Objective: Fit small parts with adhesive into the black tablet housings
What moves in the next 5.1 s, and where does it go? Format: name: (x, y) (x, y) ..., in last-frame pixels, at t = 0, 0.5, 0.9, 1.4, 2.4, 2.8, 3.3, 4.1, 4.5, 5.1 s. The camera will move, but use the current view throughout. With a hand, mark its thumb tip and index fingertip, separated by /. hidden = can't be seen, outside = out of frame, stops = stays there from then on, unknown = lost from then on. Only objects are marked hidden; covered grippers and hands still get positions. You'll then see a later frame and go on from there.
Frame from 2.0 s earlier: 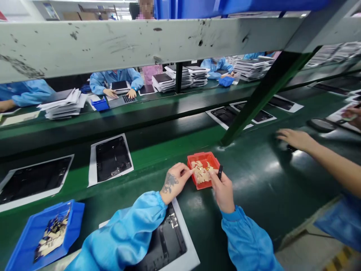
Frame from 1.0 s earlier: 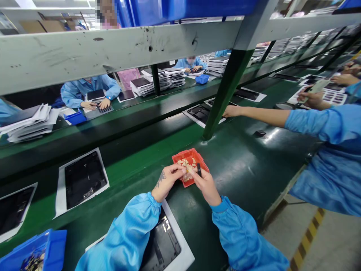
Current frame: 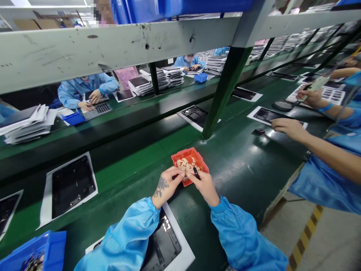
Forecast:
black tweezers: (197, 174) (194, 177) (198, 174) (204, 168) outside outside (140, 211) (120, 212) stops
small adhesive flex part: (186, 173) (184, 175) (171, 179) (123, 212) (90, 238) (90, 241) (116, 231) (104, 235) stops
left hand: (186, 173)/(188, 175) (184, 174)/(186, 177) (170, 177)/(172, 176) (119, 211)/(126, 203) (85, 236)/(95, 228) (87, 237)/(97, 230) (57, 260)/(82, 228) (101, 250)/(106, 240) stops
right hand: (187, 173)/(184, 171) (187, 175)/(185, 178) (193, 171)/(191, 174) (194, 166)/(190, 169) (107, 260)/(90, 267) (104, 260)/(90, 266) (120, 217)/(121, 214) (109, 220)/(116, 216) (111, 220)/(115, 219) (110, 220)/(114, 219)

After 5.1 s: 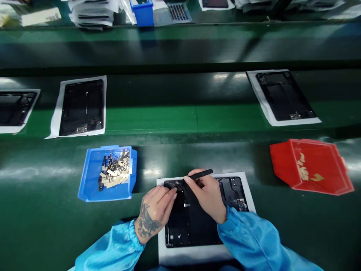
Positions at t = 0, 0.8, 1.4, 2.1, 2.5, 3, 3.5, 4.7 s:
black tweezers: (198, 175) (196, 176) (205, 183) (205, 183) (204, 178) (204, 180) (217, 184) (197, 191)
left hand: (173, 196)/(178, 189) (173, 193)/(176, 183) (174, 193)/(176, 182) (174, 194)/(177, 182) (174, 194)/(176, 183) (175, 194)/(178, 182) (177, 194)/(183, 181) (176, 199)/(181, 188)
right hand: (188, 176)/(188, 176) (186, 177)/(187, 176) (192, 181)/(193, 181) (191, 182)/(191, 180) (192, 178)/(193, 177) (192, 179)/(192, 178) (201, 181)/(202, 180) (186, 189)/(186, 188)

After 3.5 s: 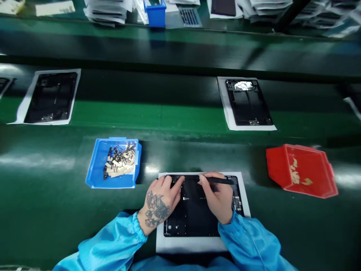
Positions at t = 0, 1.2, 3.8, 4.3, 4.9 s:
black tweezers: (215, 180) (197, 185) hidden (268, 81) hidden
black tablet housing on white sheet: (248, 102) (248, 102) hidden (234, 94) (345, 162)
left hand: (177, 188)/(183, 176) (176, 192)/(182, 183) (100, 178)/(109, 166) (128, 159)/(131, 159) (127, 155)/(130, 155)
right hand: (201, 176)/(202, 176) (186, 183)/(186, 182) unknown

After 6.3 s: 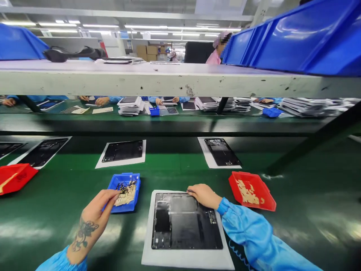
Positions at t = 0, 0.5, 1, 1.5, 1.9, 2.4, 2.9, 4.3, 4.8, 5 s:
black tweezers: (228, 186) (221, 196) (260, 201) (269, 200) (267, 199) (267, 199) (265, 199) hidden (279, 198) (278, 198)
black tablet housing on white sheet: (186, 221) (188, 228) stops
small adhesive flex part: (120, 193) (209, 195) (247, 191) (250, 188) (250, 190) (251, 191) (252, 191) (255, 186) (262, 186) (262, 185)
left hand: (118, 197)/(120, 193) (202, 197)/(205, 194) (245, 191)/(253, 194) (251, 186)/(253, 188) (252, 189)/(250, 190) (254, 190)/(248, 190) (253, 190)/(247, 188) (254, 184)/(249, 187) (257, 186)/(261, 186) (260, 184)/(258, 191)
right hand: (190, 193)/(188, 195) (211, 193)/(208, 202) (248, 192)/(247, 199) (255, 189)/(251, 195) stops

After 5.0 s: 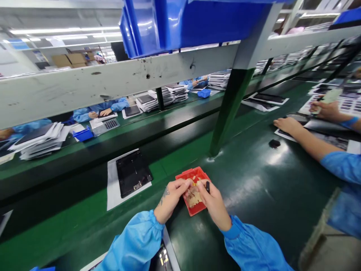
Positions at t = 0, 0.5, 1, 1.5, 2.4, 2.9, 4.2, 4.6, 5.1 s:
black tweezers: (210, 187) (207, 188) (205, 193) (203, 196) (203, 181) (158, 214) outside (106, 227) (109, 229)
small adhesive flex part: (194, 181) (191, 184) (189, 187) (188, 194) (140, 220) outside outside (93, 253) (93, 254)
left hand: (191, 182)/(194, 189) (190, 185)/(191, 189) (189, 187)/(192, 190) (186, 194)/(190, 197) (136, 221)/(139, 209) outside/(84, 261) outside/(75, 259) outside/(97, 255) outside/(91, 269)

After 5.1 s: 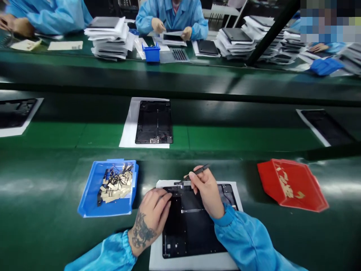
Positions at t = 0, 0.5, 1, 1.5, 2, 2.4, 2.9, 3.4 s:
black tweezers: (195, 173) (193, 177) (192, 178) (191, 178) (192, 178) (191, 183) (198, 191) (201, 181)
small adhesive flex part: (178, 184) (176, 189) (176, 191) (176, 192) (177, 191) (177, 190) hidden hidden
left hand: (169, 204)/(175, 193) (173, 204)/(179, 199) (173, 206)/(179, 201) (172, 206)/(179, 200) (173, 203)/(175, 189) stops
right hand: (190, 173)/(194, 171) (186, 178)/(189, 177) (185, 179)/(188, 178) (185, 179)/(187, 179) (184, 179)/(187, 178) (184, 183)/(186, 184) (185, 190)/(187, 194) (190, 182)/(193, 180)

